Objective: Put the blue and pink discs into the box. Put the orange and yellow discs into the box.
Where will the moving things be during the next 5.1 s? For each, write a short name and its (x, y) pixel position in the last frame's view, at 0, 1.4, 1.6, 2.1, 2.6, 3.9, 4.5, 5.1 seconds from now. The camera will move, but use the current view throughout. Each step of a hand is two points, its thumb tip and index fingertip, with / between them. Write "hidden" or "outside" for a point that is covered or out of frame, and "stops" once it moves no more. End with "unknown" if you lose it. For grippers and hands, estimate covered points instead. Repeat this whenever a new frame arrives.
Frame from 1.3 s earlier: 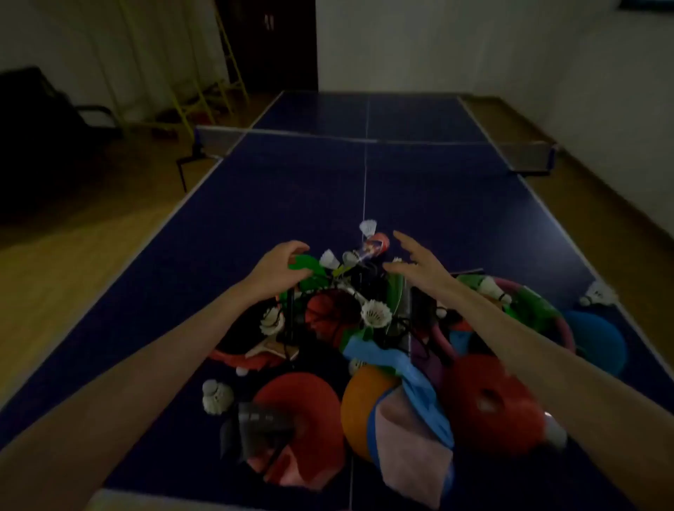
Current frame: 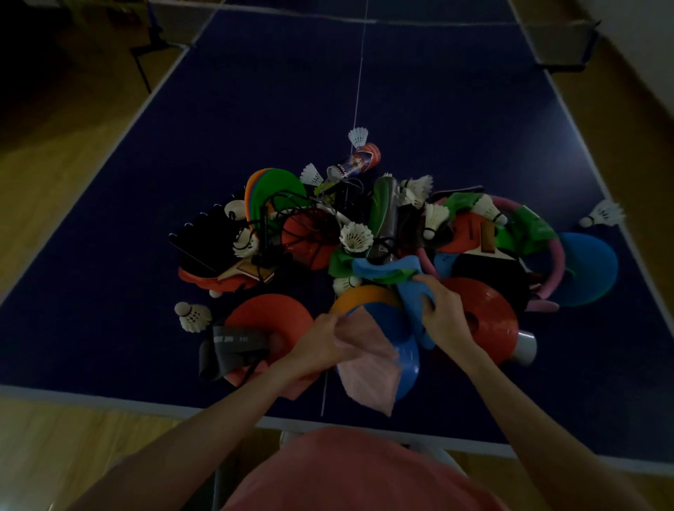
blue disc with pink band: (377, 353) (320, 322) (240, 325) (19, 465) outside outside stops
light blue disc with blue and green bands: (405, 287) (375, 250) (289, 254) outside outside (194, 502) stops
red-orange disc with pink band: (271, 332) (271, 332) (271, 332) (271, 332) (271, 332) (271, 332) (271, 332) (278, 348)
yellow disc: (363, 306) (363, 306) (363, 306) (363, 306) (363, 306) (363, 306) (363, 306) (369, 357)
left hand: (365, 354)/(346, 318) (280, 314)/(286, 306) (190, 331)/(203, 318) outside outside outside (177, 486)/(172, 486) (302, 395)/(290, 370)
right hand: (426, 296)/(413, 278) (410, 262)/(403, 245) (320, 263)/(312, 245) outside outside (168, 471)/(157, 476) (263, 492)/(249, 487) (354, 398)/(361, 350)

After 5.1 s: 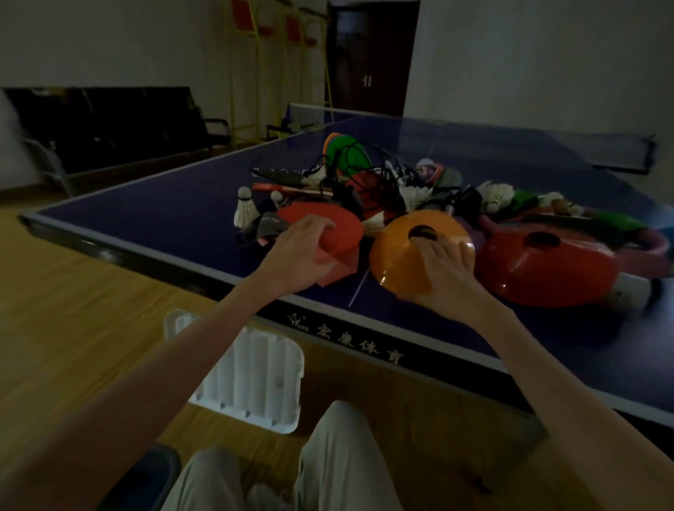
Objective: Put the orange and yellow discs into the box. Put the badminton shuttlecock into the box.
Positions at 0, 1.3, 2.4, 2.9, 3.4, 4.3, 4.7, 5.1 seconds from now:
red-orange disc with pink band: (322, 232) (369, 180) (335, 160) (131, 377) outside outside stops
yellow disc: (422, 251) (450, 221) (320, 243) (165, 397) outside outside stops
left hand: (338, 259)/(333, 227) (344, 199)/(351, 207) (277, 190)/(311, 181) unknown
right hand: (396, 295)/(414, 235) (441, 226)/(483, 214) (347, 245)/(328, 230) unknown

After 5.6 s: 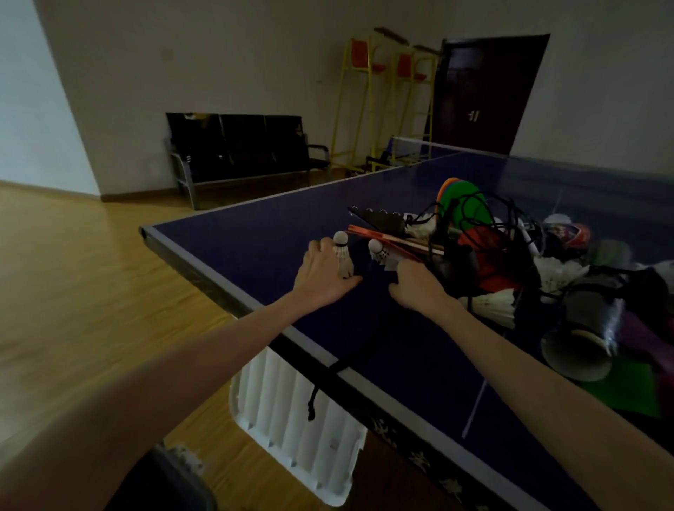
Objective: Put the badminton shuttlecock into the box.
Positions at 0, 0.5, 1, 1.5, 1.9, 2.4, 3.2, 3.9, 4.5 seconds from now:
white shuttlecock: (342, 255) (342, 254) (353, 261) (343, 270) (324, 271) (324, 283) (257, 301) outside outside
white shuttlecock: (380, 253) (378, 248) (373, 256) (365, 270) (348, 269) (350, 279) (292, 292) outside outside
white shuttlecock: (399, 271) (399, 271) (399, 271) (399, 271) (397, 282) (430, 272) (433, 317) outside outside
white shuttlecock: (493, 307) (493, 307) (493, 307) (493, 307) (493, 307) (493, 307) (457, 293) outside outside
left hand: (361, 278)/(333, 245) (351, 254)/(353, 245) (377, 266)/(372, 254) (367, 269)/(359, 268) (352, 267)/(345, 268) (352, 277)/(346, 278) (300, 285)/(293, 285) outside outside
right hand: (392, 285)/(397, 285) (383, 261)/(398, 233) (370, 277)/(385, 258) (404, 290)/(404, 270) (406, 281)/(403, 268) (439, 260)/(443, 240) (464, 302)/(462, 310) outside (112, 486)/(100, 487)

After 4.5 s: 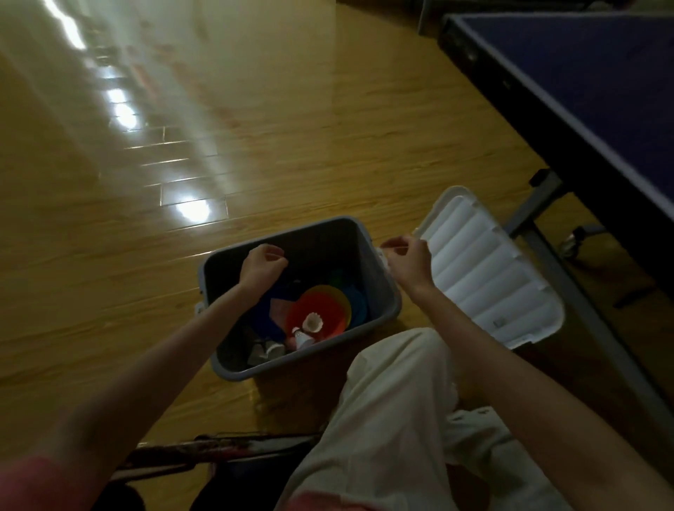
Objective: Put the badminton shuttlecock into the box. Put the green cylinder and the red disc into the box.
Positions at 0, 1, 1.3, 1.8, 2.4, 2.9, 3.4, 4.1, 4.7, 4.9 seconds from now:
green shuttlecock tube: outside outside outside outside outside outside (339, 192) (295, 279) (301, 281) (301, 281)
red disc: outside outside outside hidden hidden outside (396, 209) (347, 303) (329, 305) (329, 305)
left hand: (286, 260)/(283, 254) outside outside outside outside outside/(662, 184) (258, 237)/(271, 234) (269, 267)/(261, 275) (261, 264)/(260, 267) (286, 246)/(285, 242)
right hand: (388, 249)/(381, 244) outside unknown

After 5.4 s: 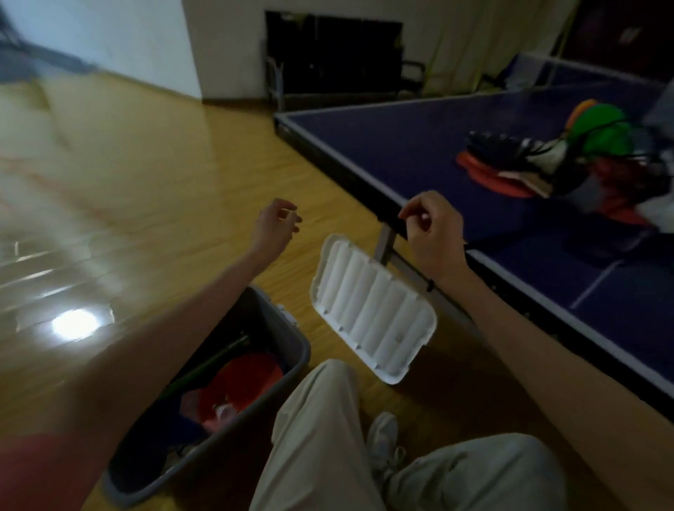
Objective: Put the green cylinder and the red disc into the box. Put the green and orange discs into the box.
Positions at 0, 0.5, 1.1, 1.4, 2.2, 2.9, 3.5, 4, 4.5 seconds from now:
stack of green and orange discs: (598, 129) (598, 129) (598, 129) (574, 138) (625, 150) outside (573, 167) (275, 258) (213, 349)
white shuttlecock: (548, 156) (548, 156) (549, 147) (545, 148) (546, 167) (568, 105) (452, 124) (227, 255) (185, 361)
left hand: (290, 216)/(295, 211) (447, 156)/(451, 149) (525, 142)/(529, 131) (523, 148)/(526, 138) (558, 144)/(563, 153) (546, 92)/(545, 95) (421, 125)/(426, 135) (226, 252)/(226, 254) (185, 361)/(185, 355)
right hand: (415, 218)/(404, 217) (581, 191)/(572, 190) (618, 124)/(610, 82) (592, 123)/(556, 106) outside/(673, 160) outside (612, 174)/(595, 200) (321, 248)/(316, 249) (249, 350)/(243, 352)

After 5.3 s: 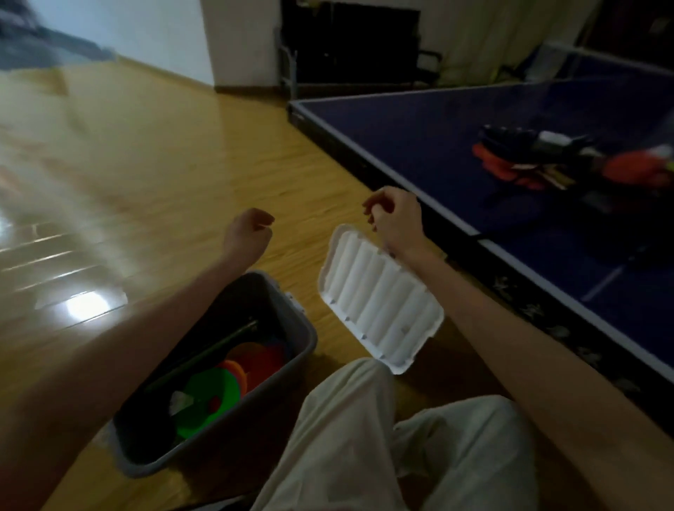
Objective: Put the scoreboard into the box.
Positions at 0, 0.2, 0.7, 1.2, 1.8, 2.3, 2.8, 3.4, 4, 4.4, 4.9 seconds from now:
flip scoreboard: (532, 146) (532, 146) (532, 146) (518, 155) (524, 155) (507, 155) (476, 150) (390, 112) (234, 239) (229, 342) (218, 361)
white round cap: (555, 138) (555, 138) (555, 138) (555, 138) (544, 128) (539, 139) (540, 132) (436, 121) (330, 252) (284, 309) (242, 362)
left hand: (263, 230)/(271, 220) (348, 191)/(355, 180) (451, 156)/(461, 146) (495, 127)/(481, 123) (511, 123)/(491, 123) (499, 132)/(500, 128) (446, 120)/(452, 114) (311, 137)/(313, 133) (142, 299)/(154, 283) (137, 427)/(161, 389) (157, 414)/(167, 381)
right hand: (377, 207)/(364, 208) (473, 182)/(458, 185) (582, 174)/(568, 177) (539, 161)/(540, 139) (553, 163)/(543, 149) (538, 132)/(564, 112) (552, 131)/(559, 122) (453, 79)/(421, 104) (253, 245)/(251, 241) (235, 342)/(243, 336) (237, 360)/(238, 361)

